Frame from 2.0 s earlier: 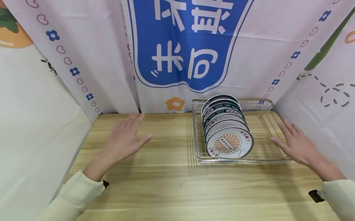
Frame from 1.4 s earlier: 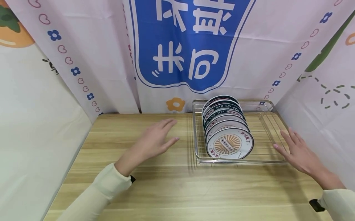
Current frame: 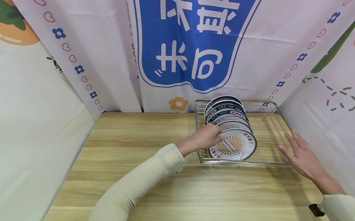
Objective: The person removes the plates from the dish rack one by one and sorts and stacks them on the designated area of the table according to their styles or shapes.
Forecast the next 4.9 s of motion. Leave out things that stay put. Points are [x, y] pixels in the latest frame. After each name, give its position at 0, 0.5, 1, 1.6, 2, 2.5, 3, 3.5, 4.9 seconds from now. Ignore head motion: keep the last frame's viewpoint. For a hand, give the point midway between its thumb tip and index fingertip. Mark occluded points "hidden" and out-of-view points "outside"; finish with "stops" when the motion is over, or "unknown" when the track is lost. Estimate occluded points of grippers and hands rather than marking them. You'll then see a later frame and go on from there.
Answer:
white plate with orange sunburst: [232, 145] [232, 145] [230, 143] [222, 129] [200, 109] [170, 103] [168, 118] [170, 126] [171, 129]
left hand: [217, 138] [217, 139] [217, 137] [203, 125] [180, 108] [153, 105] [154, 121] [156, 127] [149, 128]

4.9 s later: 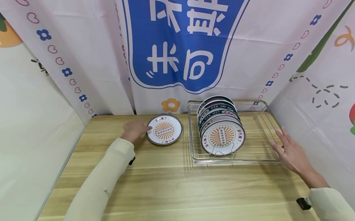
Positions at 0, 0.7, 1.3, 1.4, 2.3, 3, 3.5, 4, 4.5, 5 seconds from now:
white plate with orange sunburst: [223, 137] [223, 137] [223, 137] [223, 137] [222, 138] [223, 138] [223, 132] [222, 124] [211, 109] [193, 101]
left hand: [142, 130] [175, 115] [202, 127] [205, 128] [210, 130] [208, 131] [207, 127] [202, 121] [191, 107] [173, 101]

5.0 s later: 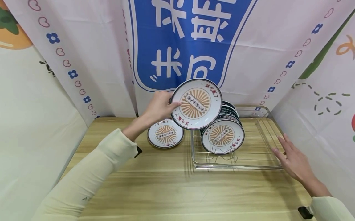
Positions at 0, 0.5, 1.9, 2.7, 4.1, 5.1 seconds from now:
white plate with orange sunburst: [196, 104] [172, 103] [162, 129] stops
left hand: [175, 104] [154, 106] [147, 132] [147, 133] [146, 132] [197, 126]

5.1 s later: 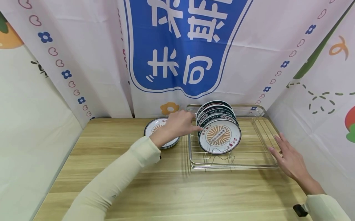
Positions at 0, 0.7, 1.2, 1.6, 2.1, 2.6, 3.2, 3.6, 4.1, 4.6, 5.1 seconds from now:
white plate with orange sunburst: [220, 136] [220, 136] [220, 136] [219, 136] [220, 136] [219, 131] [214, 120] [202, 113] [178, 106] [162, 112] [157, 124]
left hand: [194, 126] [206, 131] [206, 131] [204, 131] [204, 132] [202, 127] [196, 118] [185, 110] [160, 105] [145, 113] [141, 127]

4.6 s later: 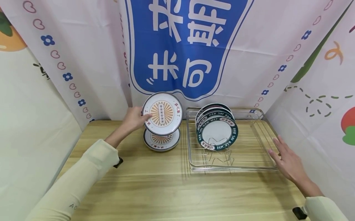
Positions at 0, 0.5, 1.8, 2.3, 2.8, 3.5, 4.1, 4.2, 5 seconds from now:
white plate with orange sunburst: [162, 114] [157, 125] [159, 132] [163, 133] stops
left hand: [145, 115] [141, 128] [141, 134] [143, 137] [144, 138] [144, 132] [165, 119] [171, 119] [201, 123]

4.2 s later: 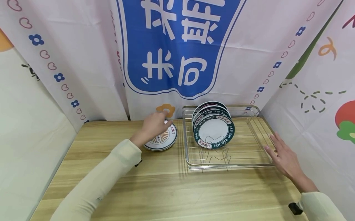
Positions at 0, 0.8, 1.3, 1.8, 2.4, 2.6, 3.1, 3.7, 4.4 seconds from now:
white plate with green lettered rim: [214, 131] [214, 131] [213, 132] [214, 132] [215, 133] [216, 130] [216, 124] [202, 117] [142, 113]
left hand: [167, 118] [198, 122] [202, 124] [202, 126] [200, 127] [200, 125] [198, 121] [181, 116] [123, 115]

